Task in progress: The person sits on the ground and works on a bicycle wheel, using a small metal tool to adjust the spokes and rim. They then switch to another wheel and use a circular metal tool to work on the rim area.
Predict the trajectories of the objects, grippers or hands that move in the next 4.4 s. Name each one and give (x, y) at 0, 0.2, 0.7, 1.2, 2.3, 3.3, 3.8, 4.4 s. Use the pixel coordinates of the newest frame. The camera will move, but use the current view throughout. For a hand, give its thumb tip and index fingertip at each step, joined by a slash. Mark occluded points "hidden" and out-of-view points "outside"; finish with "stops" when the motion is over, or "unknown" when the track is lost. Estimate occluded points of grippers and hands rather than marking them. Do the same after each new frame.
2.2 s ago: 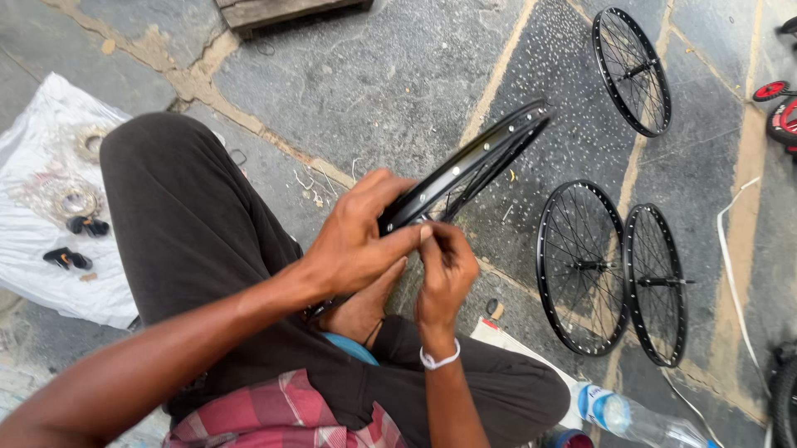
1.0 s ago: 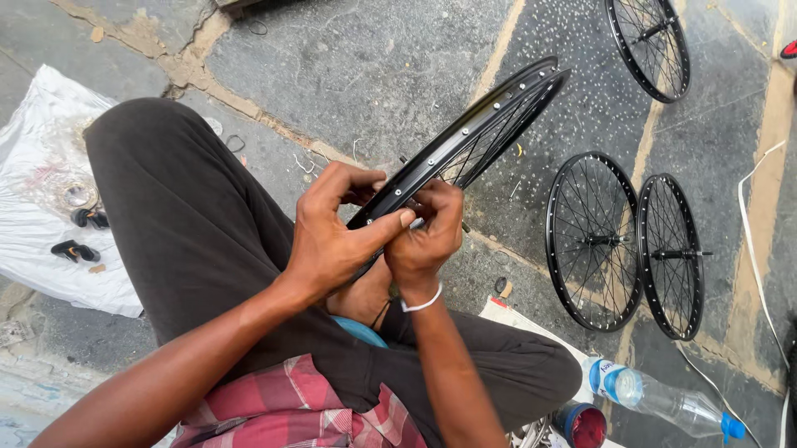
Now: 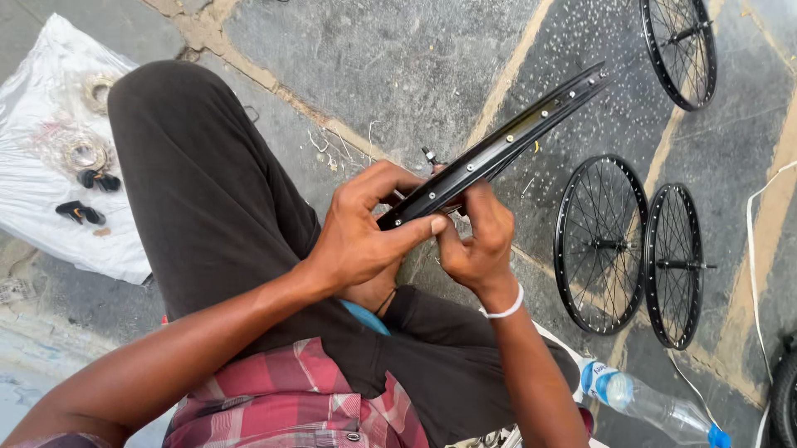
black spoked bicycle wheel: (458, 183) (457, 183) (462, 186) (483, 191) (456, 207) (464, 191) (459, 190) (468, 201)
small round metal spoke wrench: (456, 217) (456, 220) (458, 227) (466, 219) (432, 256) (452, 229) (448, 220) (458, 202)
left hand: (436, 232)/(425, 196) (428, 225)/(415, 180) (434, 244)/(425, 207) (445, 215)/(444, 171) (432, 244)/(440, 201) (433, 231)/(421, 189) (432, 235)/(423, 203) (452, 218)/(451, 171)
right hand: (437, 214)/(442, 181) (411, 198)/(445, 202) (431, 225)/(428, 199) (463, 221)/(478, 209) (427, 221)/(444, 209) (427, 202)/(455, 201) (436, 221)/(449, 196) (450, 218)/(469, 203)

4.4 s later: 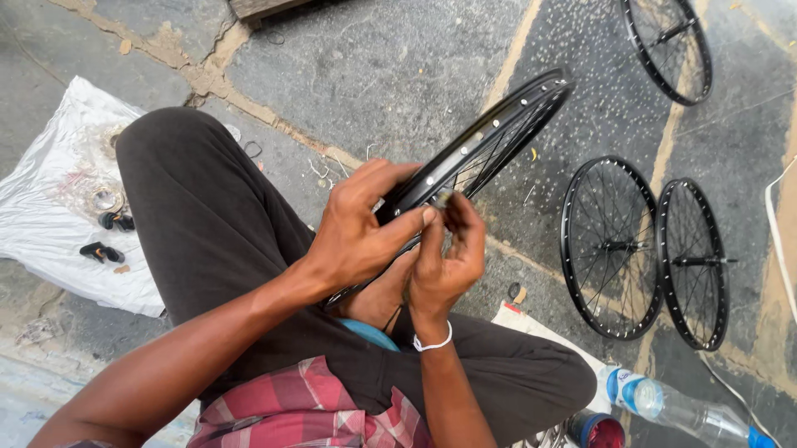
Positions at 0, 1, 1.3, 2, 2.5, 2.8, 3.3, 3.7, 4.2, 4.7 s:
small round metal spoke wrench: (441, 199) (427, 213) (423, 217) (422, 234) (422, 246) (426, 230) (422, 230) (419, 230) (416, 231) (426, 226)
left hand: (428, 212)/(424, 168) (405, 236)/(380, 206) (406, 227)/(388, 177) (412, 222)/(406, 180) (416, 237)/(421, 202) (413, 229)/(392, 192) (423, 238)/(408, 197) (426, 233)/(418, 184) (407, 247)/(389, 210) (413, 237)/(398, 218)
right hand: (434, 215)/(453, 199) (410, 211)/(401, 203) (396, 213)/(431, 202) (408, 214)/(422, 206) (407, 228)/(420, 205) (406, 208)/(429, 209) (422, 219)/(430, 199) (407, 236)/(421, 218) (418, 256)/(410, 204) (418, 239)/(436, 202)

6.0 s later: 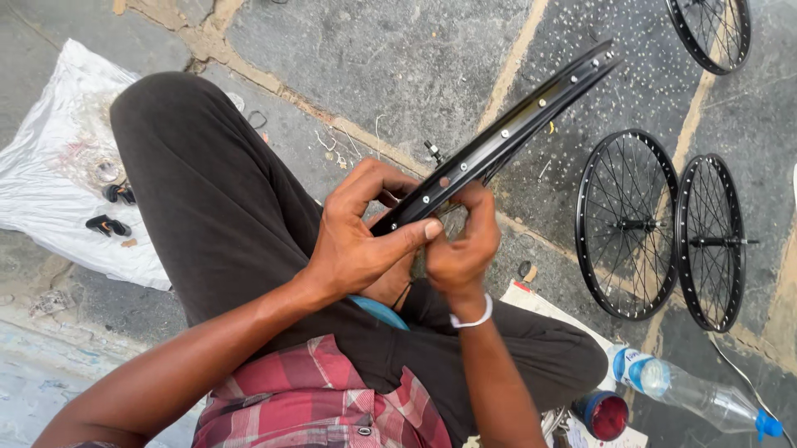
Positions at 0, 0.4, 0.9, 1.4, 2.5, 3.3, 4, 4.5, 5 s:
black spoked bicycle wheel: (461, 177) (457, 178) (471, 177) (477, 167) (460, 181) (462, 177) (467, 166) (456, 172) (461, 170)
small round metal spoke wrench: (450, 215) (446, 213) (441, 211) (434, 185) (440, 237) (447, 220) (443, 198) (437, 203) (438, 218)
left hand: (432, 224)/(418, 187) (433, 228)/(420, 177) (430, 216)/(424, 166) (424, 206)/(419, 149) (432, 227)/(435, 173) (442, 226)/(442, 174) (433, 215)/(424, 173) (423, 229)/(408, 192) (426, 226)/(409, 175)
right hand: (435, 203)/(449, 181) (456, 208)/(443, 189) (432, 208)/(441, 183) (426, 188)/(438, 155) (425, 212)/(436, 190) (430, 215)/(455, 186) (445, 200)/(457, 172) (421, 215)/(417, 167) (412, 198)/(441, 204)

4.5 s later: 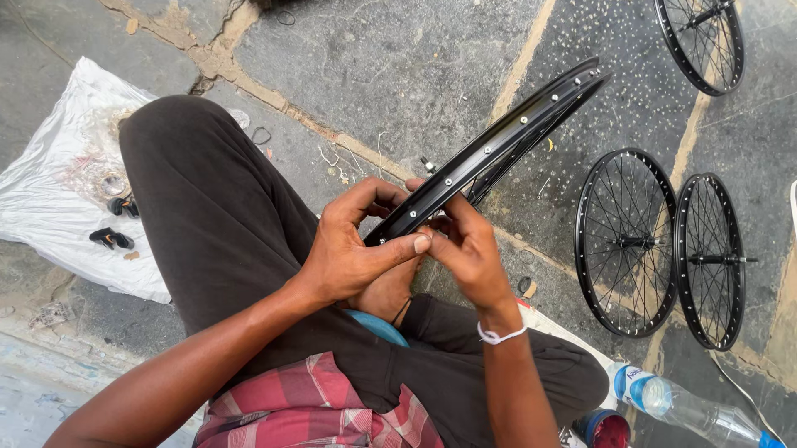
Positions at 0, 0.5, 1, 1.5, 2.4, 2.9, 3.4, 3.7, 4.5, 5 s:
small round metal spoke wrench: (436, 218) (438, 232) (446, 245) hidden hidden hidden (451, 214) (443, 219) (456, 208) (455, 235)
left hand: (423, 242)/(408, 207) (426, 240)/(409, 191) (433, 251)/(418, 206) (427, 256)/(428, 213) (423, 246)/(403, 196) (425, 252)/(403, 218) (428, 254)/(428, 215) (430, 221)/(422, 181) (430, 236)/(416, 194) (436, 243)/(424, 200)
right hand: (421, 230)/(417, 183) (412, 213)/(441, 218) (423, 224)/(446, 216) (429, 246)/(432, 202) (423, 246)/(421, 185) (435, 238)/(407, 207) (412, 243)/(430, 221) (439, 244)/(463, 229) (414, 216)/(441, 215) (444, 219)/(460, 210)

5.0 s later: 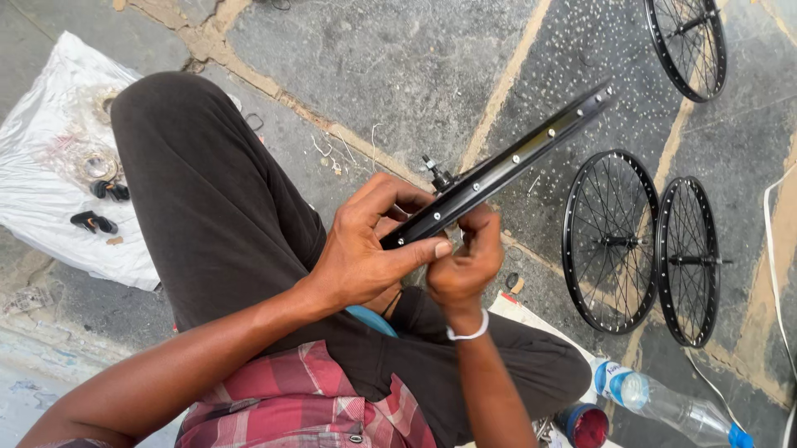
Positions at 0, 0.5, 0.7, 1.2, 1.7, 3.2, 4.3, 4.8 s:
small round metal spoke wrench: (455, 236) (446, 234) (442, 233) (433, 230) (439, 232) (464, 236) (455, 210) (443, 222)
left hand: (441, 244)/(429, 201) (444, 204)/(445, 156) (432, 238)/(433, 191) (422, 247)/(409, 208) (425, 241)/(411, 190) (441, 249)/(433, 209) (447, 207)/(440, 167) (424, 255)/(408, 219)
right hand: (446, 221)/(461, 212) (446, 218)/(443, 210) (443, 220)/(459, 200) (415, 230)/(430, 182) (411, 212)/(433, 205) (446, 223)/(458, 206) (451, 229)/(471, 213) (411, 229)/(414, 194)

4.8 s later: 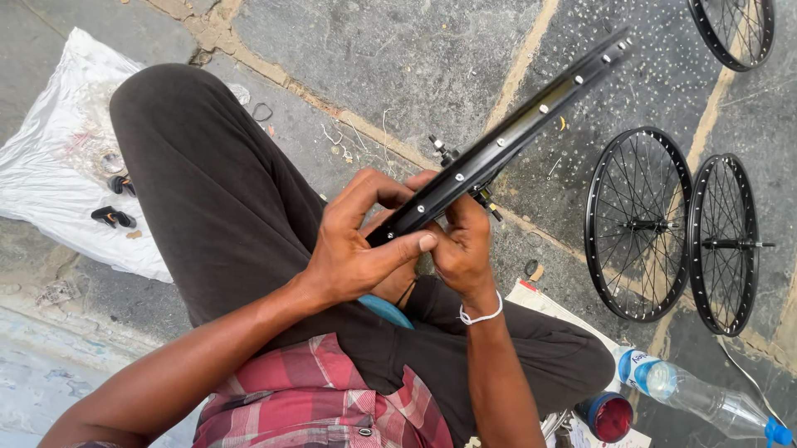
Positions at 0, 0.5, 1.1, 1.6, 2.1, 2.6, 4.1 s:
black spoked bicycle wheel: (464, 177) (466, 169) (465, 176) (466, 175) (461, 176) (456, 175) (487, 171)
small round metal spoke wrench: (451, 204) (437, 218) (442, 211) (448, 204) hidden hidden (447, 212)
left hand: (428, 239)/(410, 202) (420, 223)/(403, 180) (425, 229)/(410, 180) (425, 233)/(408, 201) (437, 226)/(425, 196) (433, 241)/(432, 184) (430, 217)/(404, 158)
right hand: (417, 212)/(419, 174) (407, 204)/(436, 199) (435, 217)/(445, 185) (431, 218)/(430, 194) (432, 225)/(442, 186) (434, 223)/(463, 192) (429, 192)/(443, 177)

